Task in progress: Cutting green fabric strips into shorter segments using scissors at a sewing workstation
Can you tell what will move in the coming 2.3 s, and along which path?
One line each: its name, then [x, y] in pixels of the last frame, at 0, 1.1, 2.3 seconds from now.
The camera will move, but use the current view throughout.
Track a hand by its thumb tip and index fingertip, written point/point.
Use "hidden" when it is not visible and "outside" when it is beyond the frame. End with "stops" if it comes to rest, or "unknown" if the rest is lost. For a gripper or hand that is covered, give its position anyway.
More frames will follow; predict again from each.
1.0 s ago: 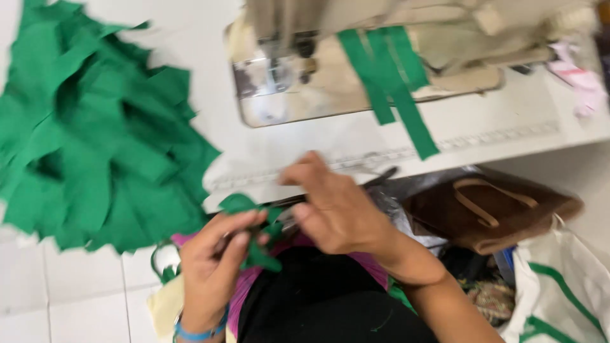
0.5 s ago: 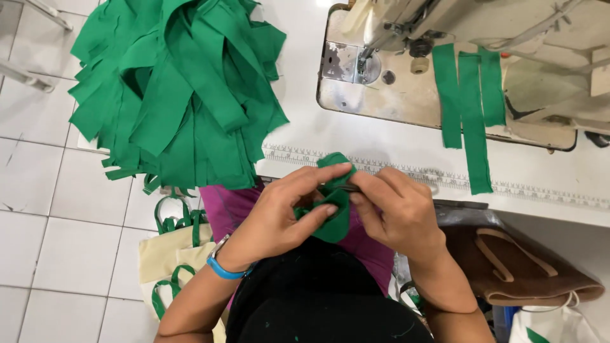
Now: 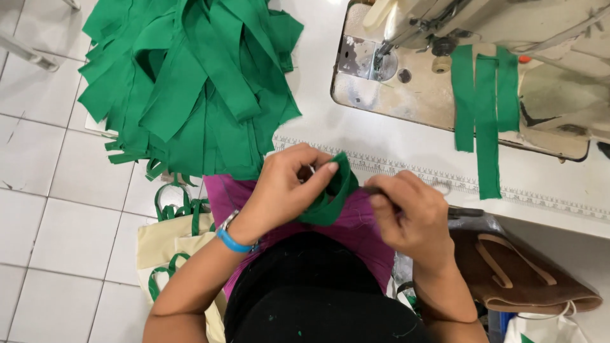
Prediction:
green fabric strip: [334, 191] [330, 183] [303, 77]
dark metal scissors: [396, 192] [388, 180] [369, 109]
left hand: [333, 168]/[334, 170] [331, 150]/[334, 162] [290, 8]/outside
right hand: [368, 195]/[365, 181] [369, 176]/[360, 160] [333, 90]/[346, 84]

